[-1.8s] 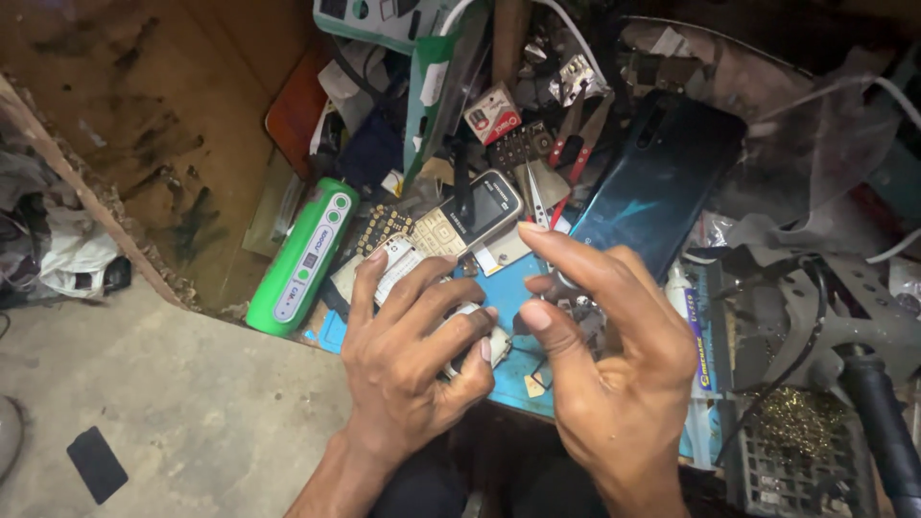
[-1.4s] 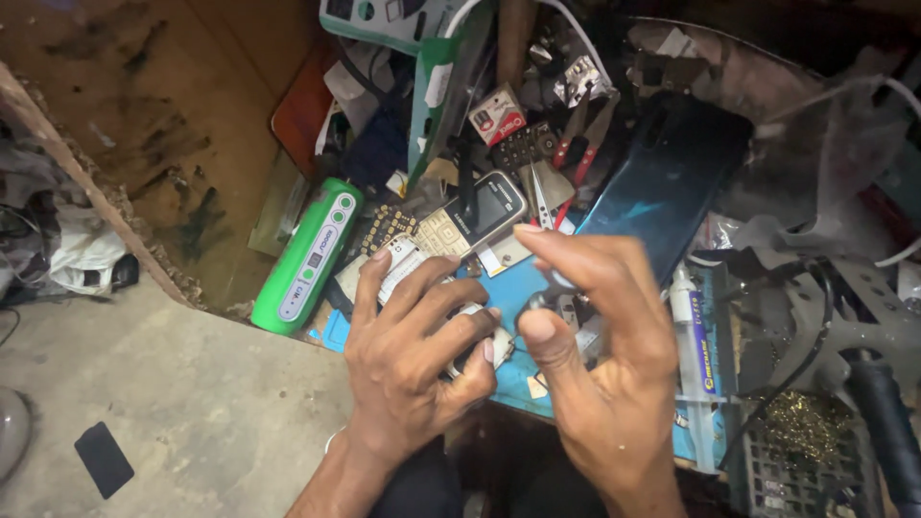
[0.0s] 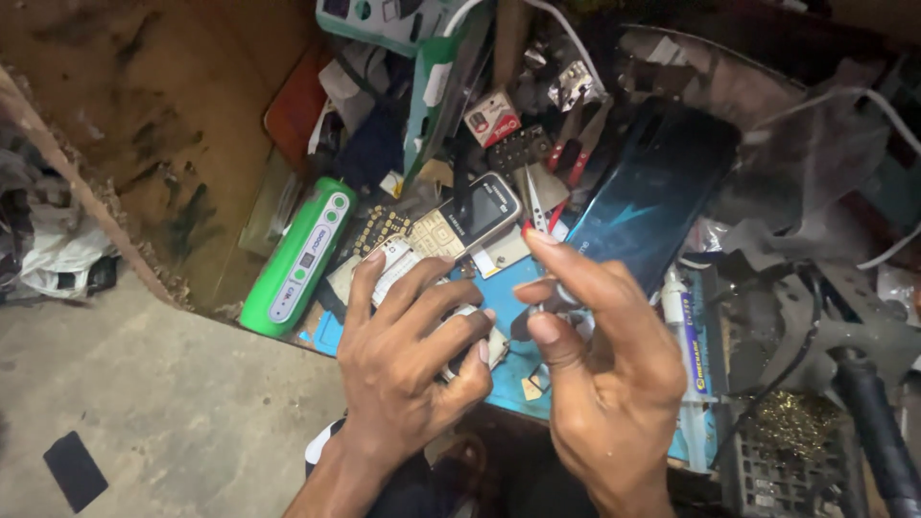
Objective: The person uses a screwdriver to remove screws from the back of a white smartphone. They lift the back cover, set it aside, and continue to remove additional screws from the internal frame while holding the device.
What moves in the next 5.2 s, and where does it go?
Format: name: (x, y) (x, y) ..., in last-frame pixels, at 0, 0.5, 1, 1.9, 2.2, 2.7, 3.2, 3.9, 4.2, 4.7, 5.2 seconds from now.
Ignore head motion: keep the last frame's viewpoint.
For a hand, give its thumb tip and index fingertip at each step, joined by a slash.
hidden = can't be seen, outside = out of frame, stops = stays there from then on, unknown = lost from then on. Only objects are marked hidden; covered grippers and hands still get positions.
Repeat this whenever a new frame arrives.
white phone with exposed back frame: (437, 308) (421, 293) (416, 296) (434, 327) (436, 323) stops
silver precision screwdriver: (547, 307) (463, 348) (518, 319) (561, 321) (556, 316) (560, 315) (537, 307) (541, 306) (552, 306) (555, 301) (557, 295)
left hand: (483, 346)/(484, 323) (504, 351)/(481, 311) (491, 349)/(480, 317) (477, 352)/(475, 333) (479, 348)/(476, 329) stops
right hand: (522, 314)/(542, 241) (468, 357)/(446, 294) (486, 321)/(503, 275) (538, 315)/(567, 265) (531, 313)/(560, 253) (532, 309)/(567, 249) (508, 308)/(531, 244) (530, 312)/(539, 244) (526, 298)/(544, 236) (521, 295)/(548, 213) (536, 302)/(564, 201)

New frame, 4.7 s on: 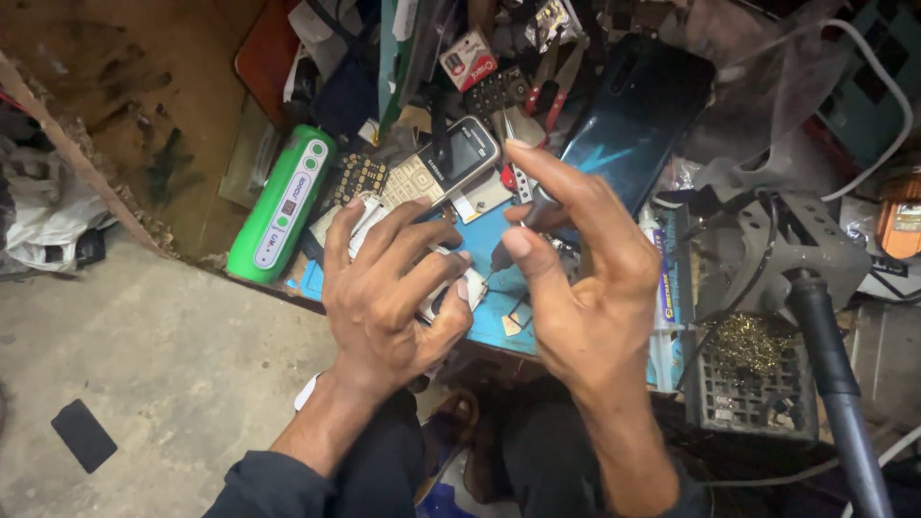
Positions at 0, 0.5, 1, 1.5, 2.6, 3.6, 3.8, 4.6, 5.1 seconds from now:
white phone with exposed back frame: (420, 265) (420, 263) (434, 259) (438, 273) (430, 275) stops
silver precision screwdriver: (527, 227) (530, 224) (614, 228) (621, 238) (547, 245) (520, 210) (514, 204) (520, 207) (512, 204)
left hand: (462, 288)/(458, 267) (460, 285)/(457, 268) (470, 295)/(477, 251) (473, 299)/(469, 260) (474, 287)/(467, 263) stops
right hand: (494, 224)/(517, 139) (510, 233)/(534, 127) (605, 234)/(684, 154) (605, 234)/(698, 171) (536, 260)/(575, 185) (496, 220)/(519, 132) (491, 242)/(517, 136) (499, 215)/(517, 122) (474, 241)/(509, 136)

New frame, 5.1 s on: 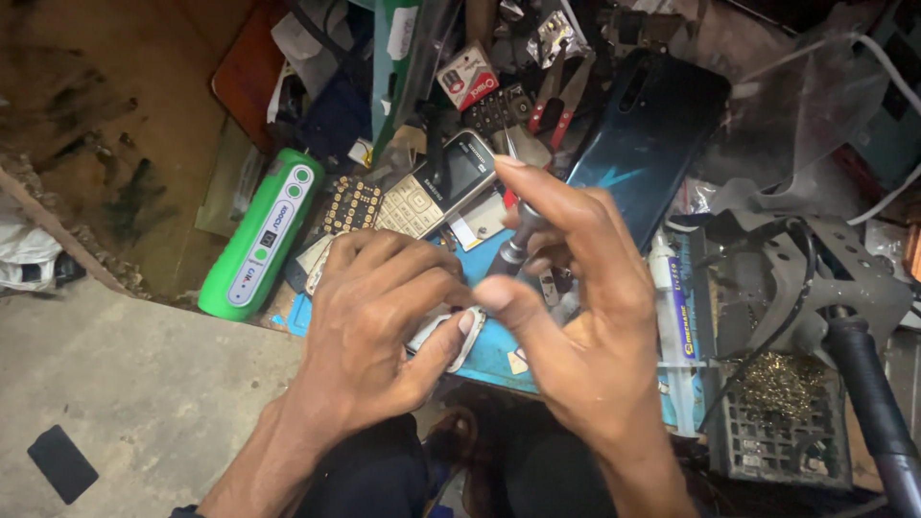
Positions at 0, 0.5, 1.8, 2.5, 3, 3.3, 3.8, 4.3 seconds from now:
right hand: (473, 287)/(513, 173) (503, 256)/(533, 164) (486, 283)/(522, 193) (494, 262)/(521, 166) (487, 296)/(504, 194) (520, 274)/(524, 192) (506, 258)/(523, 166) (486, 284)/(522, 184)

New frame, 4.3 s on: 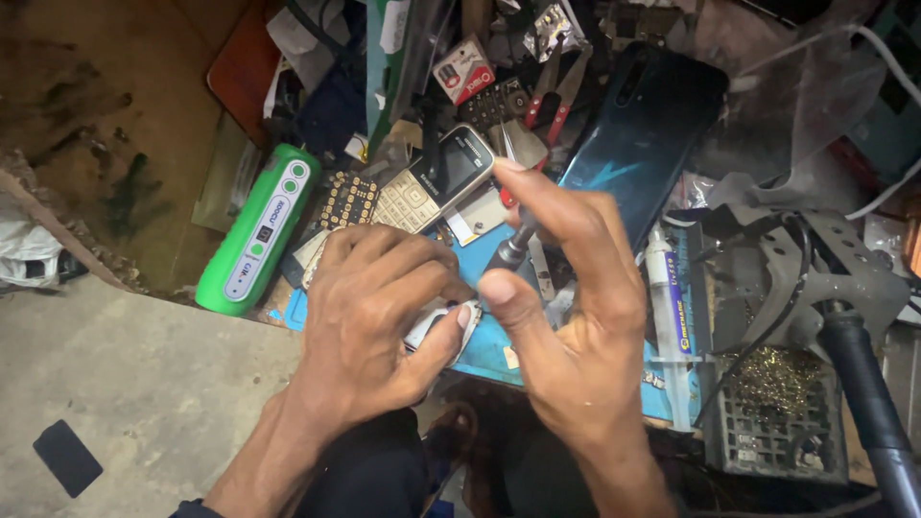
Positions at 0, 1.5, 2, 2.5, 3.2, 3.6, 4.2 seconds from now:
right hand: (481, 276)/(515, 176) (492, 250)/(518, 182) (503, 259)/(514, 181) (480, 267)/(514, 179) (480, 275)/(509, 177) (482, 260)/(513, 176) (511, 271)/(522, 194)

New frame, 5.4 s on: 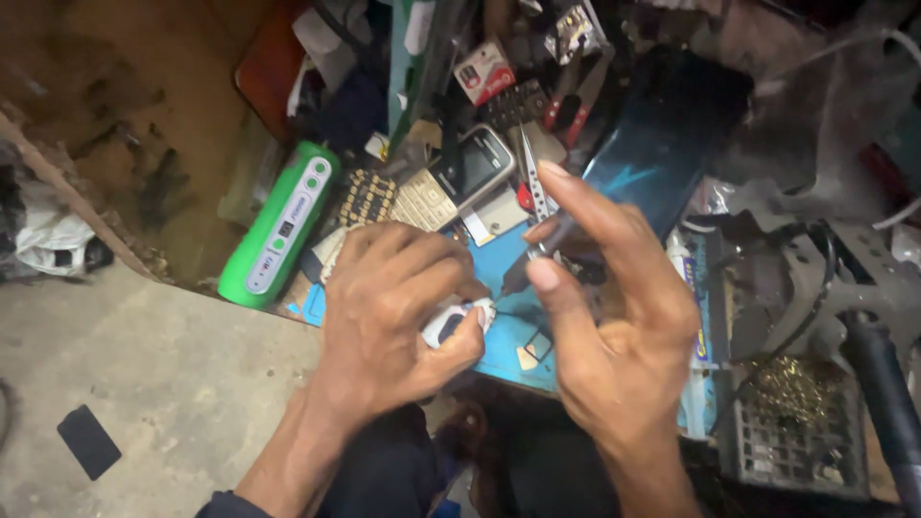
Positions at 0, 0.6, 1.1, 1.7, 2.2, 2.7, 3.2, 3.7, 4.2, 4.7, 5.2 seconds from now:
white phone with exposed back frame: (427, 307) (428, 305) (427, 311) (425, 318) (414, 310) (416, 268) (488, 338) (487, 320) (467, 309) (475, 309) (475, 309)
silver precision screwdriver: (540, 252) (538, 248) (538, 255) (593, 260) (689, 290) (662, 269) (598, 311) (587, 305) (758, 370) (810, 380) (807, 380)
left hand: (478, 321)/(471, 298) (476, 317)/(466, 295) (478, 324)/(468, 302) (468, 326)/(478, 293) (467, 339)/(495, 299) (454, 213)/(454, 175) (442, 271)/(426, 229) (477, 413)/(442, 330) (450, 391)/(415, 315) (540, 402)/(548, 384) (535, 377)/(555, 363)
right hand: (523, 259)/(551, 177) (513, 262)/(554, 177) (534, 274)/(561, 178) (573, 261)/(646, 174) (667, 284)/(799, 208) (645, 283)/(699, 185) (510, 321)/(523, 270) (515, 307)/(540, 270) (841, 328)/(683, 285) (917, 351)/(738, 304) (904, 345)/(734, 310)

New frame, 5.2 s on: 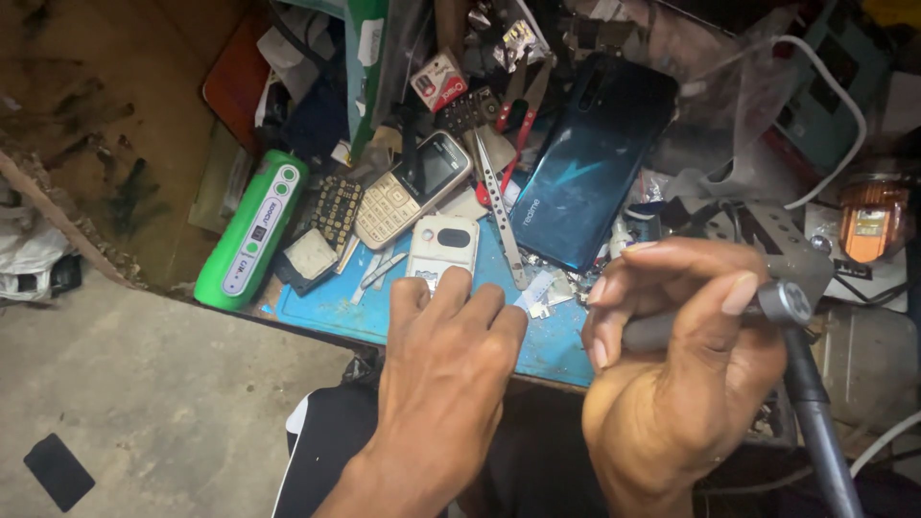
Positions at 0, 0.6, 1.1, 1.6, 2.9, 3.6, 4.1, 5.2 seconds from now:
silver precision screwdriver: (698, 324) (611, 295) (570, 277) (548, 290) (560, 336) (571, 314) (574, 297) (605, 286)
tiny screw: hidden hidden hidden (442, 282) (428, 285) (437, 293) (465, 288) (500, 260)
left hand: (492, 355)/(509, 341) (420, 266)/(412, 264) (410, 275)/(383, 250) (431, 276)/(403, 252) (419, 279)/(359, 230) (424, 284)/(364, 228) (401, 270)/(352, 212) (351, 288)/(334, 275)
right hand: (757, 285)/(645, 275) (655, 276)/(574, 281) (554, 278)/(551, 253) (526, 290)/(523, 266) (511, 328)/(520, 316) (527, 309)/(534, 297) (564, 292)/(551, 274) (606, 285)/(602, 260)

